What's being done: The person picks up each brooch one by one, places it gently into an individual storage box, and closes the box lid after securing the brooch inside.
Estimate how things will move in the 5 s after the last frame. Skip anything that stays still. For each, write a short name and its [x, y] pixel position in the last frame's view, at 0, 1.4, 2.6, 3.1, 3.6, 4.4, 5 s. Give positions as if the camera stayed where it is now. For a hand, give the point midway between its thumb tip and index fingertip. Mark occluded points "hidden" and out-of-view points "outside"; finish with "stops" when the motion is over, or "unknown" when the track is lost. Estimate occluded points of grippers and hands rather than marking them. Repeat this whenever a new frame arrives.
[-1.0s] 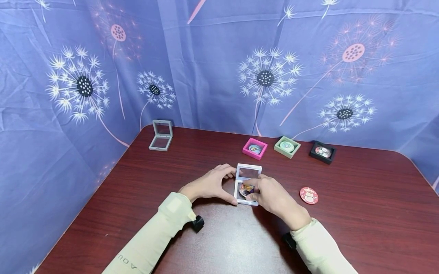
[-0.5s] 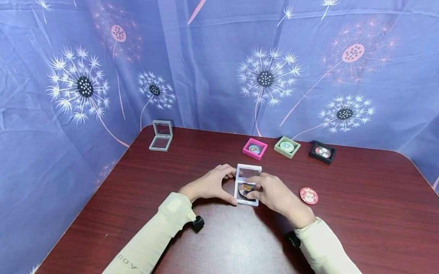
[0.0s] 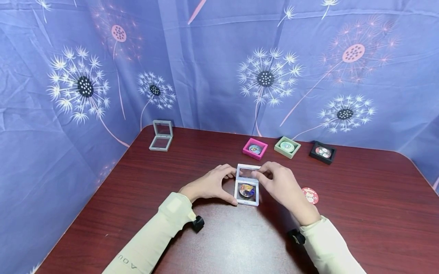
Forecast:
right hand: [258, 175] [260, 173] [260, 177] [259, 178] [259, 181] [258, 184] [257, 186]

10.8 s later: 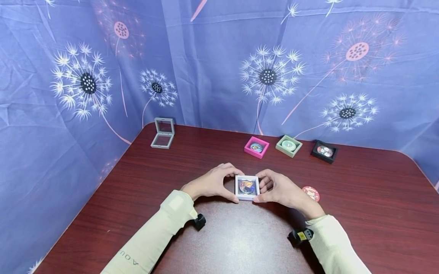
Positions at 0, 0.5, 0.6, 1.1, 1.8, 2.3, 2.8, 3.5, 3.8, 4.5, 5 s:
white hinged display box: [248, 187] [247, 187] [247, 187] [247, 187] [248, 186] [251, 183] [256, 180] [265, 176] [268, 175] [274, 174] [280, 172]
dark blue and orange round brooch: [248, 186] [248, 186] [248, 186] [248, 186] [248, 184] [251, 182] [256, 180] [265, 176] [268, 175] [274, 173] [280, 171]
left hand: [244, 189] [244, 189] [244, 189] [244, 187] [243, 184] [242, 177] [223, 158] [191, 137] [181, 133] [171, 131] [163, 130]
right hand: [258, 190] [257, 190] [257, 189] [257, 188] [258, 187] [261, 185] [266, 183] [275, 180] [278, 178] [284, 176] [290, 175]

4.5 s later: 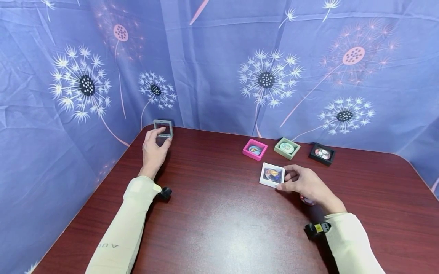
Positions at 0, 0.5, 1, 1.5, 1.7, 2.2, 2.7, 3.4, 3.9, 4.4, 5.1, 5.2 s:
white hinged display box: [272, 176] [278, 174] [284, 173] [290, 172] [292, 171] [297, 170] [301, 170] [308, 169] stops
dark blue and orange round brooch: [272, 175] [278, 173] [285, 172] [291, 172] [293, 171] [298, 170] [301, 169] [308, 168] stops
gray hinged display box: [163, 135] [163, 135] [163, 135] [163, 135] [163, 135] [162, 136] [162, 136] [164, 137] [168, 141] [169, 143] [175, 146] [176, 146]
left hand: [169, 133] [162, 132] [158, 134] [155, 135] [155, 136] [154, 137] [153, 137] [156, 139] [160, 142] [164, 139] [170, 141] [172, 141]
right hand: [282, 179] [288, 177] [295, 177] [301, 176] [303, 176] [308, 175] [312, 175] [318, 174] [320, 173] [321, 172] stops

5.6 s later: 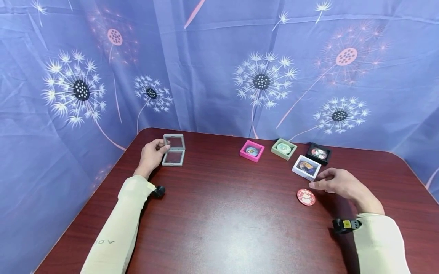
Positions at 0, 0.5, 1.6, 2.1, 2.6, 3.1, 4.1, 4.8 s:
gray hinged display box: [174, 150] [179, 152] [195, 155] [195, 154] [195, 154] [196, 154] [198, 156] [208, 160]
red round brooch: [306, 197] [306, 197] [306, 196] [306, 196] [306, 195] [304, 194] [303, 191] [299, 188]
left hand: [170, 144] [176, 146] [190, 150] [190, 150] [190, 150] [190, 150] [194, 152] [203, 156]
right hand: [318, 182] [315, 188] [309, 194] [308, 196] [310, 198] [310, 196] [307, 196] [301, 190]

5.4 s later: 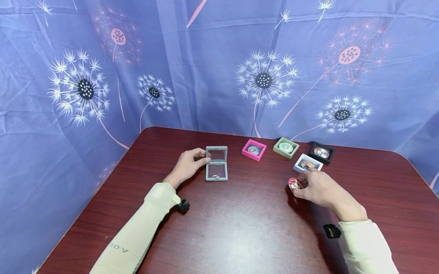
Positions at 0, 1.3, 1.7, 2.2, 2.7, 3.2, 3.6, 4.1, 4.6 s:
gray hinged display box: [217, 163] [241, 177] [248, 183] [252, 185] stops
red round brooch: [296, 185] [282, 186] [275, 187] [266, 190] [260, 192] [257, 193] stops
left hand: [213, 158] [236, 171] [243, 176] [246, 178] stops
right hand: [297, 187] [284, 189] [277, 190] [268, 194] [262, 195] [259, 194] stops

